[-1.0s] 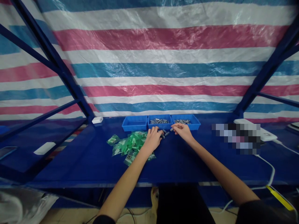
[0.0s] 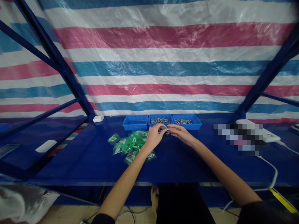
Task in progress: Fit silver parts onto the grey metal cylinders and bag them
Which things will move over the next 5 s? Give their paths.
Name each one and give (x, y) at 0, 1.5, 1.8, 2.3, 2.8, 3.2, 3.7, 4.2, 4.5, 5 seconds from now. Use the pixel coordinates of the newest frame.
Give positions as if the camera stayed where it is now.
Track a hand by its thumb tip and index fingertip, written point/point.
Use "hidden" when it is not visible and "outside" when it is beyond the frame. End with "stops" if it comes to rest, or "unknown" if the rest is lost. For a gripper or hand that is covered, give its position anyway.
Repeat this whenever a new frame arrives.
grey metal cylinder: hidden hidden hidden hidden (168, 134) (168, 134) (168, 134) (168, 129) (167, 130) (168, 127)
left hand: (166, 130)/(166, 128) (165, 133)/(164, 131) (166, 129)/(167, 129) (167, 130)/(167, 129) (170, 140)/(170, 138) (167, 138)/(166, 134) (164, 132)/(163, 134) (169, 131)/(169, 135) (168, 131)/(166, 134) (168, 132)/(168, 131)
right hand: (169, 129)/(167, 126) (167, 132)/(165, 130) (166, 134)/(164, 132) (167, 133)/(169, 133) (173, 125)/(171, 125) (173, 123)/(171, 118) (170, 136)/(167, 134) (169, 130)/(167, 125) (170, 129)/(168, 125) (171, 126)/(168, 125)

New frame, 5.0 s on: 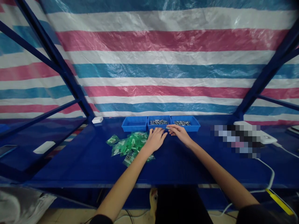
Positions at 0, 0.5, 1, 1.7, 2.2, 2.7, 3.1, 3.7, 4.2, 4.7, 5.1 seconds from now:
grey metal cylinder: hidden hidden (164, 139) (163, 131) (170, 129) hidden hidden hidden hidden hidden hidden
grey metal cylinder: hidden hidden hidden hidden hidden (161, 136) (163, 133) (165, 130) (165, 130) (169, 129) hidden
left hand: (166, 134)/(167, 132) (166, 140)/(164, 139) (165, 140)/(165, 136) (165, 130)/(163, 127) (160, 137)/(162, 135) (162, 137)/(162, 137) (164, 135)/(164, 134) (165, 131)/(165, 127) (165, 131)/(165, 129) (163, 139)/(163, 136) (165, 139)/(164, 139)
right hand: (170, 128)/(167, 127) (172, 126)/(170, 128) (166, 133)/(164, 131) (164, 136)/(161, 134) (170, 127)/(169, 127) (169, 127)/(167, 122) (165, 134)/(164, 133) (166, 134)/(163, 129) (166, 132)/(164, 131) (171, 125)/(168, 128) (169, 127)/(168, 119)

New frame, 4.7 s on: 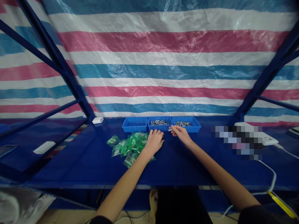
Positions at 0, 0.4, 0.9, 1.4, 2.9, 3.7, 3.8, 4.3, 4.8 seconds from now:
grey metal cylinder: hidden (164, 140) (164, 132) (165, 131) hidden hidden hidden hidden hidden
grey metal cylinder: hidden hidden hidden hidden (166, 140) (166, 131) (167, 132) hidden hidden
small green plastic bag of parts: hidden hidden hidden hidden hidden hidden hidden (148, 135) (162, 131)
left hand: (164, 139)/(164, 137) (165, 140)/(164, 140) (166, 133)/(166, 132) (164, 130)/(165, 130) (166, 140)/(165, 139) (163, 130)/(161, 133) (155, 129)/(152, 131) (149, 132)/(147, 133) (159, 125)/(161, 128)
right hand: (172, 126)/(169, 129) (170, 127)/(169, 120) (167, 132)/(165, 132) (166, 134)/(164, 132) (168, 130)/(166, 127) (168, 130)/(165, 130) (168, 130)/(167, 130) (168, 130)/(165, 125) (165, 134)/(163, 130)

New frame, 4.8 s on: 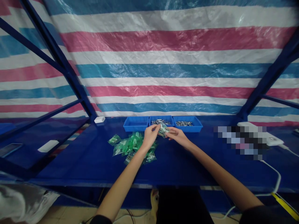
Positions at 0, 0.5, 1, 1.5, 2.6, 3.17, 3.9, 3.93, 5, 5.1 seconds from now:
small green plastic bag of parts: (163, 130) (169, 128) (144, 114) (142, 122) (143, 124) (143, 124) (143, 124) (143, 124) hidden hidden
small green plastic bag of parts: hidden hidden hidden hidden (152, 138) (162, 126) (139, 116) (139, 117) (141, 124) (141, 124)
left hand: (160, 125)/(162, 128) (167, 128)/(167, 127) (143, 116)/(141, 115) (141, 122)/(141, 122) (152, 139)/(155, 135) (161, 127)/(162, 126) (138, 118)/(137, 115) (138, 118)/(137, 115) (157, 134)/(157, 133) (161, 134)/(161, 133)
right hand: (166, 134)/(164, 129) (169, 131)/(169, 128) (164, 138)/(162, 133) (161, 146)/(157, 143) (162, 141)/(159, 142) (166, 132)/(168, 123) (168, 130)/(168, 127) (168, 130)/(168, 128) (165, 133)/(164, 131) (166, 132)/(164, 130)

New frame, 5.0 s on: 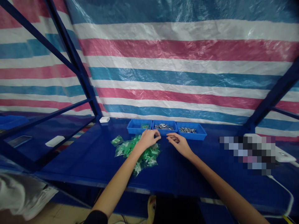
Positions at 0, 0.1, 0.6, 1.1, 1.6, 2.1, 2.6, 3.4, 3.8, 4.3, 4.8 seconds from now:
small green plastic bag of parts: hidden hidden hidden hidden hidden hidden (139, 139) (164, 137) (167, 134) (147, 120) (146, 126)
left hand: (160, 138)/(160, 137) (164, 138)/(164, 137) (169, 140)/(168, 135) (168, 138)/(168, 136) (145, 124)/(142, 127) (145, 125)/(144, 128) (145, 137)/(138, 139) (167, 134)/(160, 136) (167, 137)/(163, 141) (145, 121)/(145, 121) (144, 125)/(144, 126)
right hand: (168, 138)/(167, 136) (169, 137)/(167, 135) (169, 138)/(167, 135) (169, 136)/(165, 137) (171, 134)/(168, 137) (174, 131)/(172, 126) (172, 134)/(170, 133) (168, 139)/(167, 137) (170, 138)/(170, 134) (170, 136)/(168, 133) (167, 143)/(165, 142)

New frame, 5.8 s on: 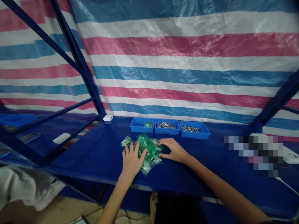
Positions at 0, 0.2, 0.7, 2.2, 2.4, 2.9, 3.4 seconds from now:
small green plastic bag of parts: hidden (159, 144) (172, 133) (149, 124) stops
small green plastic bag of parts: hidden hidden hidden (164, 138) (164, 138) (168, 135) (170, 135)
small green plastic bag of parts: (127, 142) (129, 144) (138, 146) hidden hidden hidden hidden
pile of green plastic bags: (146, 152) (149, 153) (160, 154) stops
left hand: (145, 151)/(138, 141) (149, 150)/(142, 141) (161, 141)/(155, 138) (150, 123)/(148, 125) (153, 123)/(153, 124) (165, 134)/(165, 132) (171, 137)/(170, 135)
right hand: (161, 156)/(158, 146) (163, 149)/(160, 145) (177, 131)/(175, 130) (171, 139)/(168, 139) (171, 141)/(166, 141) (173, 136)/(169, 131) (172, 137)/(173, 136)

